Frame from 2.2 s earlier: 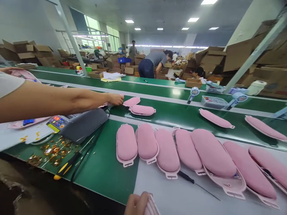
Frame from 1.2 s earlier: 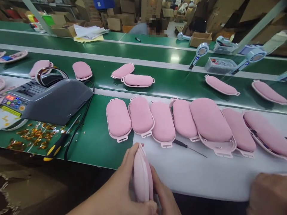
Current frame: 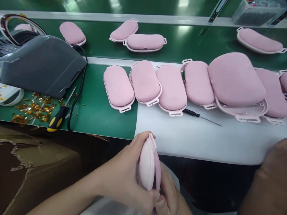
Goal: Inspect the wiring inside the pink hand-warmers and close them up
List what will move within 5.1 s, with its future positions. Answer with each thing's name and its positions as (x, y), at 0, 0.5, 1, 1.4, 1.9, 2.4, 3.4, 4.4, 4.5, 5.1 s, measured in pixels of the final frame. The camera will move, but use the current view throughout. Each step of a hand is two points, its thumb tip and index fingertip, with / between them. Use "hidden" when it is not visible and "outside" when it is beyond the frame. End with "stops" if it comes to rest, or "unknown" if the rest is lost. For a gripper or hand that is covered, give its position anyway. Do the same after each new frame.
pink hand-warmer: (149, 166) (149, 169) (154, 183) (153, 178) (148, 174) (134, 171) (146, 186) (149, 175) (149, 172) (149, 161)
left hand: (147, 188)/(154, 139) (151, 186)/(155, 139) (148, 203)/(158, 151) (149, 195)/(155, 143) (150, 177)/(152, 128) (136, 177)/(139, 127) (144, 188)/(151, 137) (154, 180)/(150, 136) (154, 179)/(148, 137) (159, 176)/(147, 142)
right hand: (155, 202)/(149, 153) (156, 206)/(148, 147) outside/(155, 158) (161, 211)/(158, 152) (146, 196)/(145, 153) (134, 186)/(137, 151) (155, 194)/(140, 178) (155, 205)/(154, 189) (152, 207)/(153, 185) (148, 198)/(147, 168)

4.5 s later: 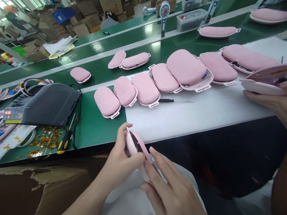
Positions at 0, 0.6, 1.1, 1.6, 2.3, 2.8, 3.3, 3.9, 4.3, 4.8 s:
pink hand-warmer: (138, 153) (134, 143) (140, 163) (144, 167) (141, 171) (137, 170) (127, 164) (125, 126) (133, 128) (132, 129)
left hand: (141, 155)/(133, 128) (142, 149)/(127, 128) (134, 156)/(131, 121) (129, 161)/(136, 121) (110, 139)/(125, 130) (119, 114)/(129, 140) (119, 100)/(129, 130) (92, 145)/(105, 121) (105, 134)/(104, 123) (107, 130)/(107, 123)
right hand: (149, 182)/(142, 161) (146, 178)/(136, 151) (144, 176)/(143, 146) (142, 179)/(142, 146) (150, 155)/(136, 148) unknown

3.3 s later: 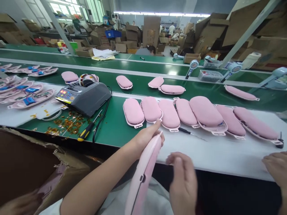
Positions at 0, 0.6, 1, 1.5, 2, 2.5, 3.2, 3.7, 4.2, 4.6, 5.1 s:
pink hand-warmer: (144, 173) (153, 137) (150, 141) (150, 141) (151, 142) (149, 141) (163, 76) (151, 83) stops
pink hand-warmer: (124, 82) (124, 82) (124, 82) (124, 82) (124, 82) (124, 82) (124, 82) (124, 82) (128, 75) (134, 113) (147, 127)
left hand: (163, 117)/(164, 143) (146, 144)/(151, 129) (135, 138)/(136, 128) (136, 135)/(137, 129) (137, 136)/(139, 132) (138, 139)/(139, 133) (133, 92)/(131, 91) unknown

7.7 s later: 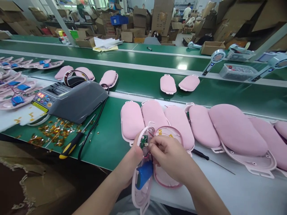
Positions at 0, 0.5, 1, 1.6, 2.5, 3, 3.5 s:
left hand: (140, 147)/(154, 131) (140, 138)/(155, 132) (141, 145)/(154, 130) (139, 143)/(152, 129) (140, 143)/(150, 129) (138, 146)/(151, 128) (140, 145)/(155, 132)
right hand: (153, 146)/(156, 158) (163, 132)/(163, 134) (154, 151)/(160, 162) (175, 131)/(177, 132) (151, 152)/(148, 159) (156, 150)/(160, 160) (156, 148)/(155, 159)

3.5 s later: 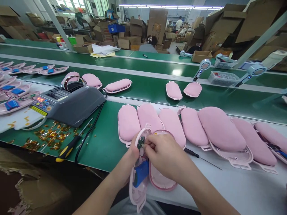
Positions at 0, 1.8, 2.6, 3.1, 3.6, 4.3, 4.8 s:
pink hand-warmer: (149, 166) (151, 165) (150, 164) (151, 164) (152, 166) (147, 168) (146, 174)
thin black screwdriver: (199, 156) (184, 174) (159, 166) (157, 164) (205, 171) (208, 162) (208, 162)
left hand: (135, 144)/(150, 133) (145, 156)/(140, 135) (142, 158)/(142, 137) (143, 158)/(143, 136) (144, 157)/(142, 138) (137, 153)/(147, 139) (139, 153)/(146, 140)
right hand: (151, 147)/(150, 157) (186, 185)/(197, 183) (158, 169)/(162, 169) (158, 174)/(160, 176) (201, 170)/(208, 155) (156, 183)/(164, 191) (159, 183)/(160, 159)

